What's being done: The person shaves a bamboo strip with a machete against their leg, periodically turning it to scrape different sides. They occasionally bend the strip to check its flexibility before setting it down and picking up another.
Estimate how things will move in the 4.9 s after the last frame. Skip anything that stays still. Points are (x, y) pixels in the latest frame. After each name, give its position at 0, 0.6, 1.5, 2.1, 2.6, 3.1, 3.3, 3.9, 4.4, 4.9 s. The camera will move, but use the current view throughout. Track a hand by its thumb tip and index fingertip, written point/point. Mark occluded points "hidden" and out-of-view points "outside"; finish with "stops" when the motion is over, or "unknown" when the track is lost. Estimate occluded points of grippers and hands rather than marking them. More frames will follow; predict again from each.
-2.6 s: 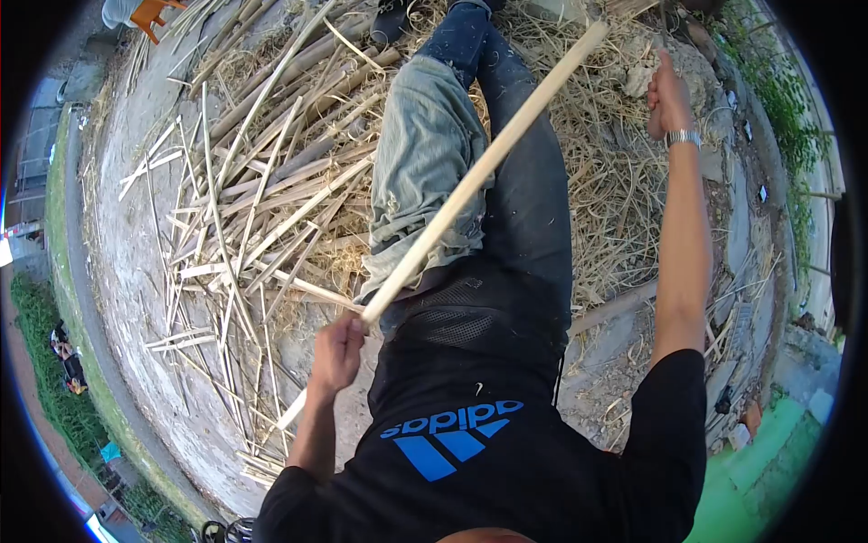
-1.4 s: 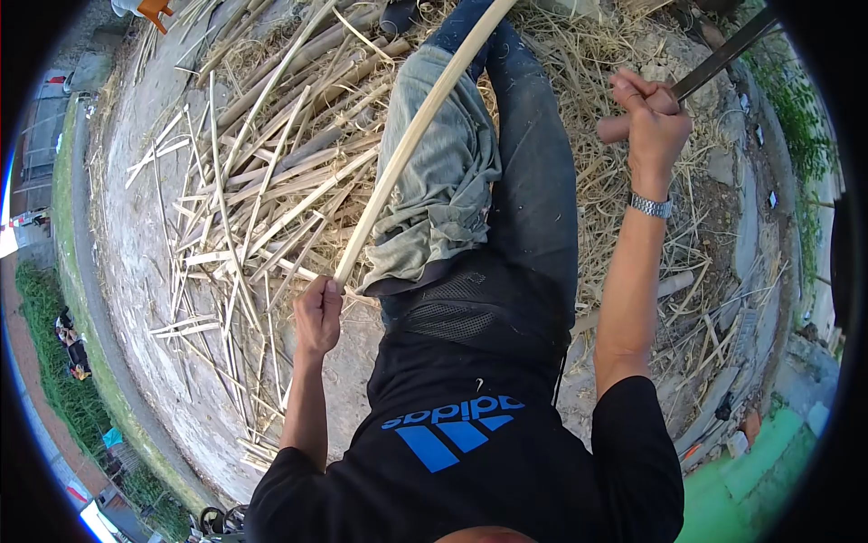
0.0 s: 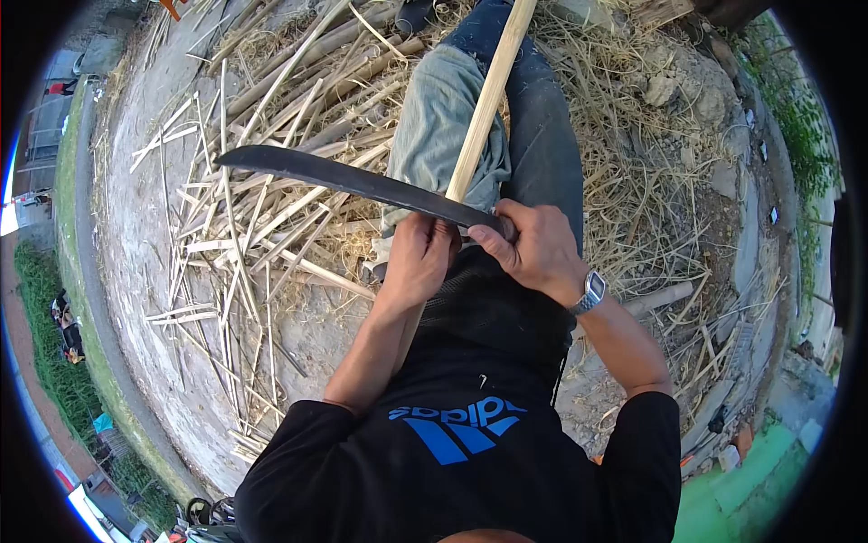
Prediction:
long pale bamboo strip: (458, 187) (462, 201) (450, 184) (459, 182) (220, 169) (341, 209) (421, 195) (523, 169) (492, 156) (494, 158)
machete with wooden handle: (380, 187) (484, 37) (581, 32) (418, 58) (570, 54) (539, 85) (607, 119) (673, 97) (397, 160) (450, 102)
left hand: (450, 204)/(456, 218) (460, 204)/(465, 227) (442, 206)/(451, 223) (447, 200)/(456, 225) (211, 155)/(228, 151) (335, 213)/(354, 173) (402, 198)/(427, 165) (430, 236)/(432, 236) (452, 213)/(450, 227) (452, 219)/(452, 237)
right hand: (467, 238)/(509, 232) (520, 90)/(552, 121) (574, 37)/(594, 84) (514, 128)/(530, 158) (536, 146)/(557, 162) (474, 156)/(478, 163) (527, 146)/(543, 153) (614, 122)/(626, 130) (471, 215)/(505, 215) (514, 163)/(548, 180)

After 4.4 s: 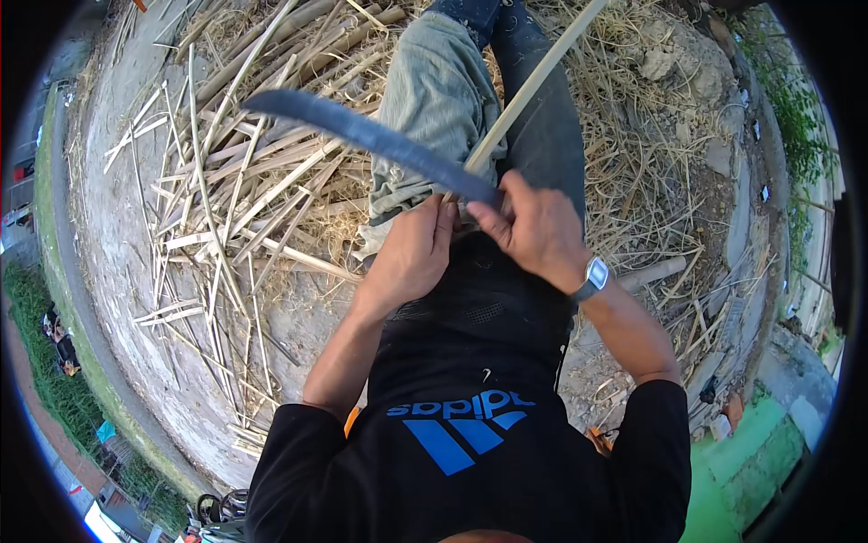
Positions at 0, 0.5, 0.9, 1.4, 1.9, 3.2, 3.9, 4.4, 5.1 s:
long pale bamboo strip: (495, 136) (496, 138) (432, 86) (450, 90) (483, 66) (425, 31) (423, 25) (492, 36) (473, 93)
machete with wooden handle: (387, 143) (446, 75) (357, 123) (383, 16) (396, 77) outside outside (397, 67) outside
left hand: (452, 201)/(448, 216) (451, 207)/(450, 225) (396, 180)/(399, 199) (412, 192)/(416, 213) (423, 195)/(424, 209) (391, 180)/(404, 209) (389, 179)/(404, 206) (417, 203)/(414, 218) (360, 274)/(352, 285)
right hand: (473, 203)/(509, 200) (521, 144)/(555, 162) (440, 172)/(486, 166) (500, 88)/(550, 108) (512, 101)/(565, 113) (503, 101)/(521, 91) (528, 78)/(550, 81) (503, 167)/(535, 168) outside/(633, 37)

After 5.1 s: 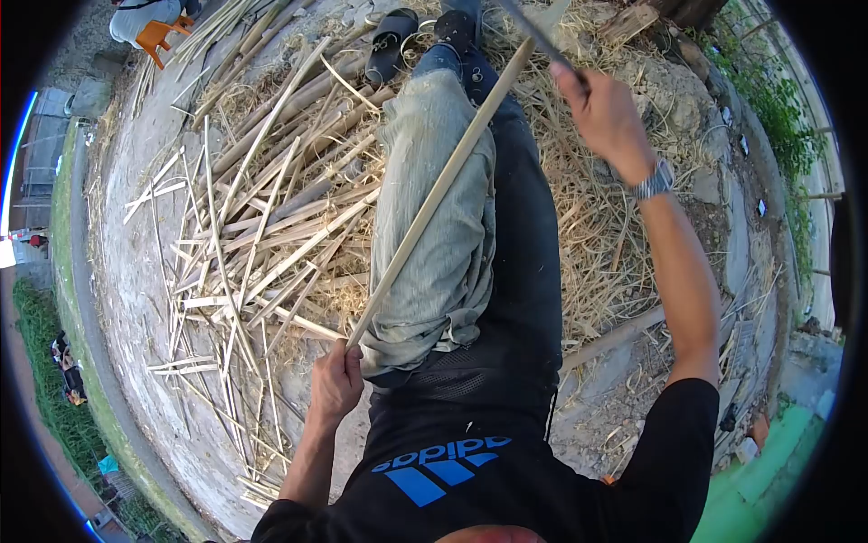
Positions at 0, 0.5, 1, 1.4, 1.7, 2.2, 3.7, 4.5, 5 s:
long pale bamboo strip: (445, 179) (446, 166) (437, 161) (485, 191) (503, 188) (512, 204) (473, 176) (473, 190) (503, 170)
machete with wooden handle: (536, 34) (602, 20) (611, 24) (689, 101) (714, 114) (744, 108) (645, 91) (640, 109) (652, 110)
left hand: (354, 343)/(348, 352) (334, 349)/(331, 353) (314, 349)/(312, 344) (306, 347)/(305, 347) (299, 339)/(299, 340) (296, 360)/(297, 364) (288, 314)/(280, 316) (281, 301)/(274, 306) (314, 281)/(302, 286)
right hand: (548, 67)/(578, 102) (595, 38)/(620, 81) (614, 46)/(626, 87) (684, 117)/(669, 142) (711, 143)/(667, 140) (701, 125)/(700, 119) (653, 119)/(636, 137) (625, 142)/(615, 162) (632, 139)/(617, 163)

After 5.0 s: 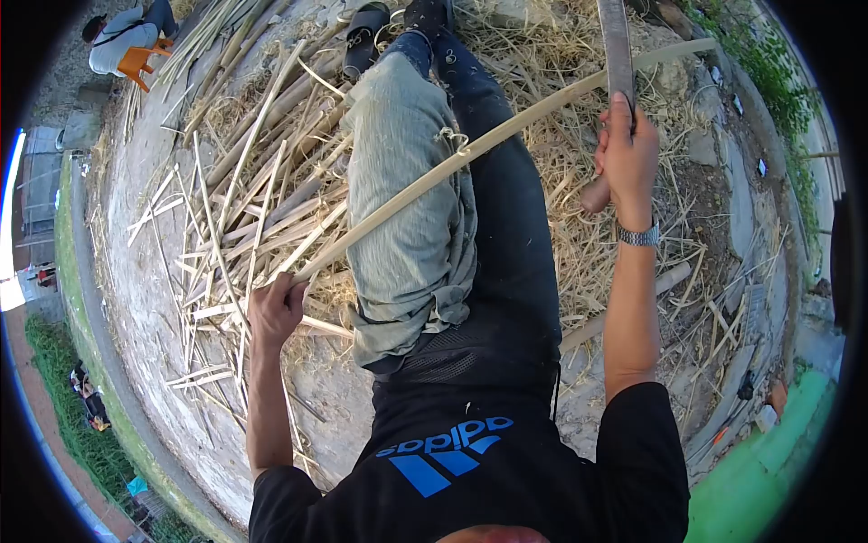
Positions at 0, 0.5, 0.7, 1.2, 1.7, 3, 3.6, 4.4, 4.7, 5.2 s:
long pale bamboo strip: (477, 147) (483, 143) (484, 139) (484, 129) (447, 112) (385, 209) (382, 156) (382, 181) (388, 164) (381, 184)
machete with wooden handle: (618, 65) (579, 69) (388, 130) (365, 147) (361, 175) (451, 66) (357, 162) (447, 41) (387, 74) (607, 51)
left hand: (303, 276)/(292, 282) (325, 267)/(311, 275) (342, 260)/(326, 268) (359, 249)/(341, 261) (356, 245)/(344, 259) (319, 247)/(310, 238) (358, 218)/(359, 246) (357, 235)/(362, 270) (357, 240)/(361, 272) (345, 246)/(338, 269)
right hand: (601, 97)/(590, 124) (568, 114)/(560, 141) (455, 203)/(463, 212) (438, 214)/(448, 217) (441, 250)/(448, 270) (521, 166)/(534, 158) (440, 217)/(471, 197) (466, 90)/(501, 95) (459, 111)/(489, 102) (605, 77)/(585, 91)

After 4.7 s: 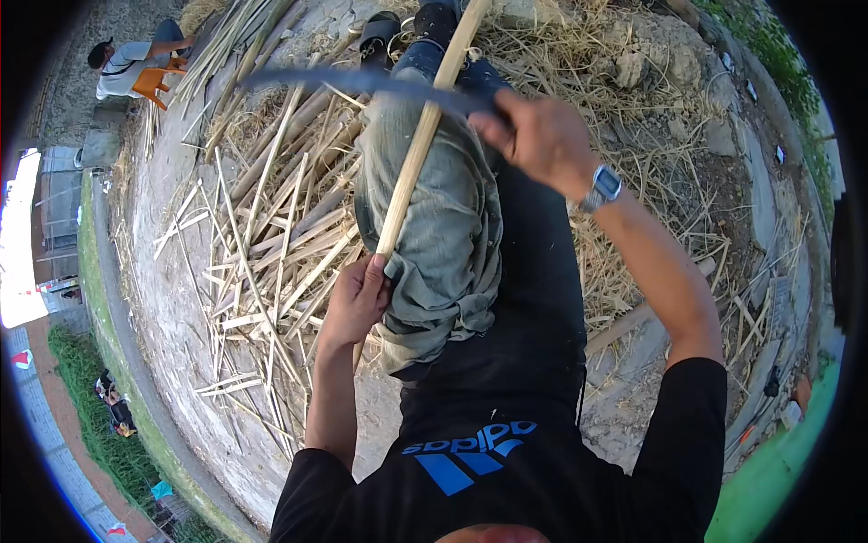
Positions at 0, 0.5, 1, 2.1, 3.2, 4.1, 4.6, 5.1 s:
long pale bamboo strip: (408, 176) (402, 196) (404, 195) (405, 194) (406, 174) (389, 219) (411, 210) (409, 200)
machete with wooden handle: (400, 88) (617, 48) (586, 68) (586, 84) (651, 103) (593, 30) (563, 51) (502, 121)
left hand: (381, 252)/(386, 284) (370, 259)/(364, 281) (341, 252)/(337, 256) (339, 244)/(333, 249) (321, 242)/(315, 237) (290, 307)/(280, 293) (285, 297)/(282, 304) (289, 282)/(287, 282)
right hand: (474, 122)/(503, 109) (617, 76)/(599, 91) (612, 92)/(582, 112) (606, 106)/(570, 140) (646, 157)/(624, 175) (547, 93)/(562, 94) (585, 109)/(586, 113) (523, 141)/(526, 176)

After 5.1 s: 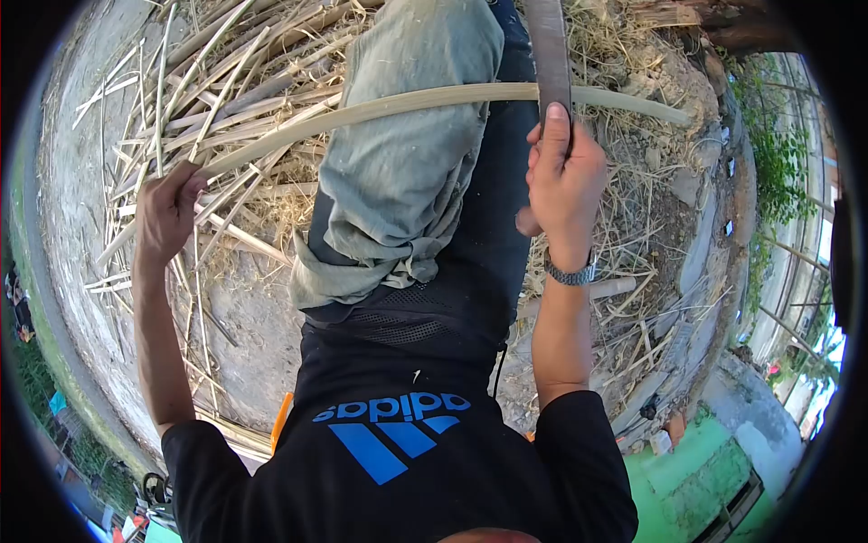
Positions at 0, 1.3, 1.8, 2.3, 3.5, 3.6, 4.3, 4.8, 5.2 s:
long pale bamboo strip: (387, 106) (434, 96) (452, 81) (485, 73) hidden hidden (414, 149) (395, 95) (431, 82)
machete with wooden handle: (553, 71) (681, 120) (593, 75) (417, 46) (659, 94) (682, 118) (608, 87) (667, 76) (419, 39)
left hand: (205, 170)/(202, 170) (229, 157)/(227, 161) (271, 137)/(264, 149) (301, 131)/(286, 147) (116, 78)/(147, 84) unknown
right hand: (570, 103)/(545, 136) (666, 136)/(634, 154) (578, 115)/(546, 138) (471, 147)/(465, 169) (586, 164)/(578, 167) (599, 162)/(596, 164) (563, 161)/(581, 165) (609, 100)/(639, 103) (485, 161)/(504, 133)

